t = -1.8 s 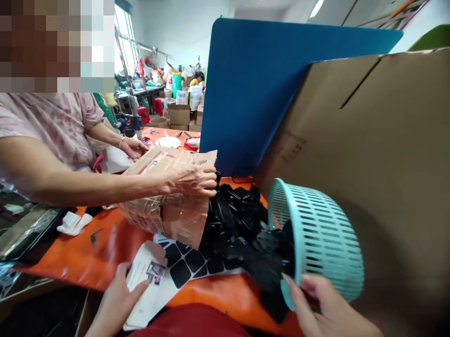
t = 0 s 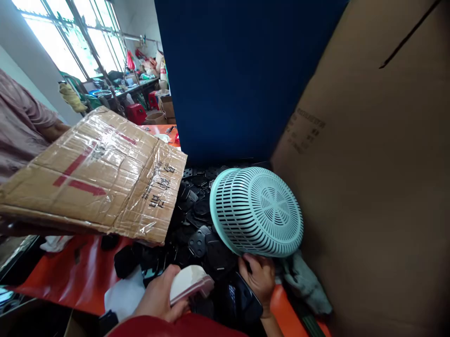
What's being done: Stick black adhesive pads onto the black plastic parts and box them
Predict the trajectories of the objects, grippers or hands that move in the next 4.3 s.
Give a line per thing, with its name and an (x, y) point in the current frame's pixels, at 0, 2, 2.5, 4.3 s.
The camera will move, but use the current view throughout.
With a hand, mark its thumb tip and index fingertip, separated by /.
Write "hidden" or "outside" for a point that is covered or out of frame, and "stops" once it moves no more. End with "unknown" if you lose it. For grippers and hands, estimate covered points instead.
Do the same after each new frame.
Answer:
turquoise plastic basket: (257, 212) (261, 204) (259, 196) (202, 189)
right hand: (242, 255)/(242, 256) (251, 238)/(250, 240) (258, 235)/(256, 239) (233, 190)/(242, 190)

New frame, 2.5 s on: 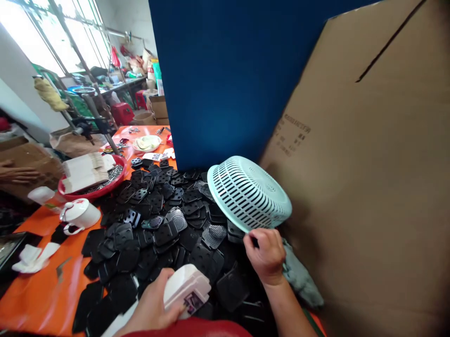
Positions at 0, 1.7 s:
turquoise plastic basket: (249, 195) (194, 190)
right hand: (251, 232)/(249, 236) (226, 190)/(233, 190)

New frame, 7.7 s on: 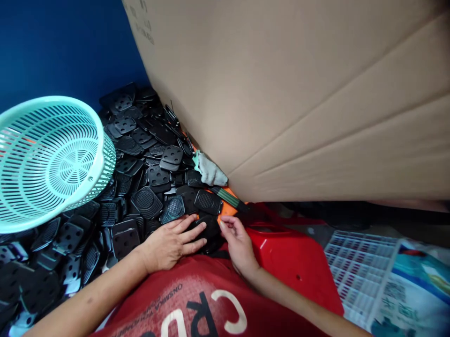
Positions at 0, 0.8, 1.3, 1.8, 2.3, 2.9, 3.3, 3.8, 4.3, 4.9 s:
black plastic part: hidden (203, 263) (225, 238) (216, 254) (220, 215) (205, 200) (199, 201) (194, 195) hidden hidden
left hand: (191, 254)/(206, 241) (188, 250)/(202, 236) (188, 251)/(203, 236) (189, 253)/(201, 236) (190, 255)/(202, 235) (183, 235)/(191, 221) (185, 243)/(193, 232) (187, 254)/(202, 243) (185, 254)/(197, 241) (182, 256)/(191, 251)
right hand: (222, 221)/(222, 218) (206, 264)/(196, 258) (223, 237)/(217, 232) (214, 268)/(208, 246) (215, 218)/(216, 206) (198, 203)/(202, 199) (191, 200)/(197, 196) (192, 193)/(194, 189) (146, 129)/(160, 108) (178, 215)/(180, 216)

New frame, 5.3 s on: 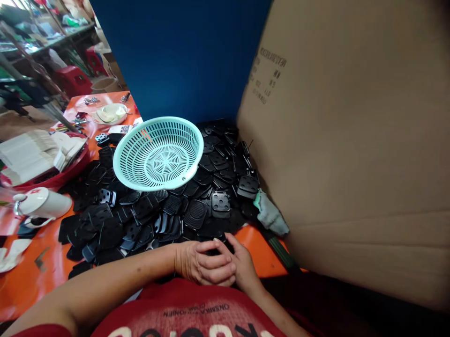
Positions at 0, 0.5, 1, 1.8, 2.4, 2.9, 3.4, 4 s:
black plastic part: (224, 243) (240, 247) (247, 244) (235, 216) hidden hidden hidden hidden
black plastic part: hidden hidden hidden hidden hidden (215, 267) (219, 270) (243, 233)
left hand: (216, 277)/(226, 280) (200, 268)/(210, 262) (204, 271)/(210, 262) (203, 268)/(205, 262) (202, 268)/(205, 264) (157, 289)/(166, 260) (150, 301)/(170, 284) (151, 294)/(171, 282)
right hand: (215, 242)/(215, 241) (235, 222)/(235, 221) (241, 242)/(244, 224) (225, 223)/(227, 197) (211, 246)/(215, 239) (216, 275)/(214, 251) (214, 272)/(221, 259) (238, 225)/(237, 214)

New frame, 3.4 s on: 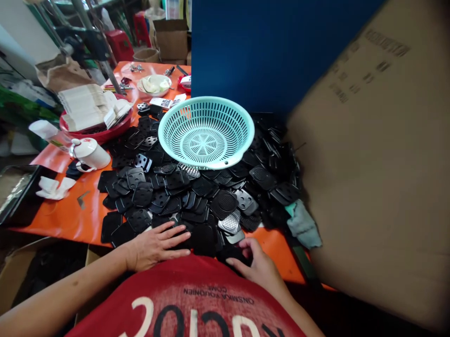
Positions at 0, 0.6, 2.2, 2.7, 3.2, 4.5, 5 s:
black plastic part: (236, 256) (281, 230) hidden hidden hidden hidden hidden
black plastic part: hidden hidden hidden hidden hidden (228, 256) (265, 203)
left hand: (168, 259)/(190, 251) (170, 254)/(191, 250) (136, 241)/(129, 213) (132, 245)/(125, 213) (131, 261)/(124, 224) (197, 254)/(211, 232) (197, 241)/(199, 241)
right hand: (231, 256)/(239, 247) (278, 221)/(275, 210) unknown

